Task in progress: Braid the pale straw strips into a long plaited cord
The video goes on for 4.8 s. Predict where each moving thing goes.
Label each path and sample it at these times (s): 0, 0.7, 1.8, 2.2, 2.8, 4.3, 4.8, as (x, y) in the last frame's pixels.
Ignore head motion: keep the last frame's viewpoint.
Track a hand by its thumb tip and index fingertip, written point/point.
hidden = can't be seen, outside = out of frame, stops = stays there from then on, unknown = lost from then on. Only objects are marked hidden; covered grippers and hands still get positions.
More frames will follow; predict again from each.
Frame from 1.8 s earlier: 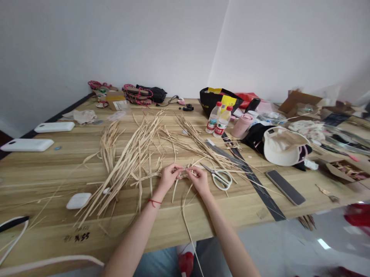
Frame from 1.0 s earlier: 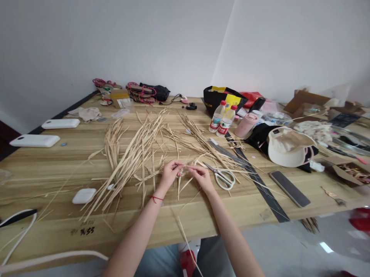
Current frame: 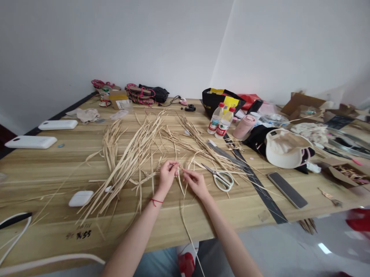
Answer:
right hand: (185, 176)/(182, 170) (183, 166)/(182, 167) (185, 165)/(184, 167) (184, 166)/(184, 168) (182, 170)/(181, 170) (186, 166)/(184, 166) (186, 166)/(185, 166)

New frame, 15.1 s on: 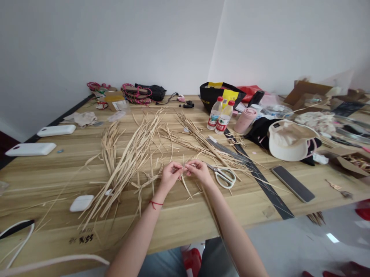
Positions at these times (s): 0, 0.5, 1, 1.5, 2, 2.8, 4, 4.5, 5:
left hand: (186, 169)/(181, 170) (182, 166)/(177, 167) (178, 163)/(175, 164) (183, 167)/(181, 166) (188, 171)/(186, 169) (184, 169)/(184, 168) (184, 168)/(183, 168) (184, 169)/(181, 169) (181, 166)/(179, 166)
right hand: (186, 167)/(187, 166) (183, 169)/(184, 169) (181, 171)/(178, 171) (188, 169)/(183, 167) (190, 165)/(188, 166) (190, 167)/(188, 164) (188, 166)/(188, 168) (189, 172)/(187, 171) (183, 172)/(182, 171)

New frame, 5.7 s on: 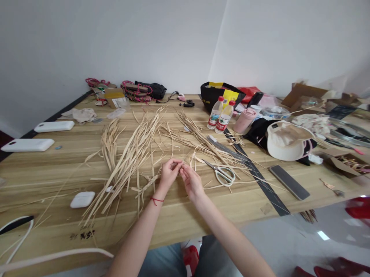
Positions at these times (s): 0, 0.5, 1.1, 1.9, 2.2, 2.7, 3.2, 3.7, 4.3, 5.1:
partly braided pale straw cord: (180, 169) (181, 170) (184, 172) (187, 171) (187, 172) (187, 172) (184, 172) (182, 172) (180, 171) (188, 173)
left hand: (183, 164)/(182, 163) (183, 164)/(181, 163) (185, 168)/(184, 166) (187, 169)/(187, 167) (189, 170)/(187, 170) (187, 169)/(186, 168) (186, 170)/(184, 169) (182, 165)/(181, 165) (183, 165)/(181, 165) (188, 169)/(186, 169)
right hand: (185, 167)/(185, 166) (182, 170)/(182, 164) (183, 171)/(182, 167) (191, 168)/(190, 168) (192, 166)/(190, 167) (192, 171)/(191, 171) (191, 172)/(188, 173) (188, 173)/(183, 169) (180, 178)/(178, 165) (193, 163)/(187, 164)

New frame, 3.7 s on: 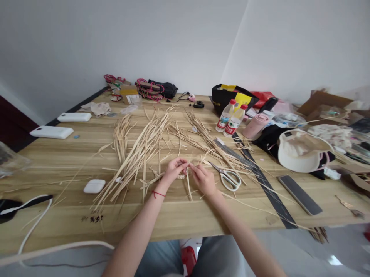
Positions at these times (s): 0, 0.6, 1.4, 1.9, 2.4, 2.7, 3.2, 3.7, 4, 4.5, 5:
left hand: (189, 164)/(187, 164) (190, 164)/(187, 164) (194, 169)/(191, 168) (193, 169)/(192, 168) (194, 168)/(192, 168) (194, 169)/(192, 169) (193, 169)/(191, 169) (192, 170)/(191, 170) (191, 170)/(191, 170) (190, 165)/(189, 165) (190, 166)/(189, 166)
right hand: (193, 173)/(189, 168) (185, 176)/(185, 163) (199, 163)/(193, 164) (198, 166)/(199, 168) (196, 168)/(196, 168) (195, 165)/(197, 167) (195, 166)/(196, 168) (192, 168)/(192, 169) (196, 170)/(192, 170) (192, 166)/(192, 168) (198, 167)/(198, 167)

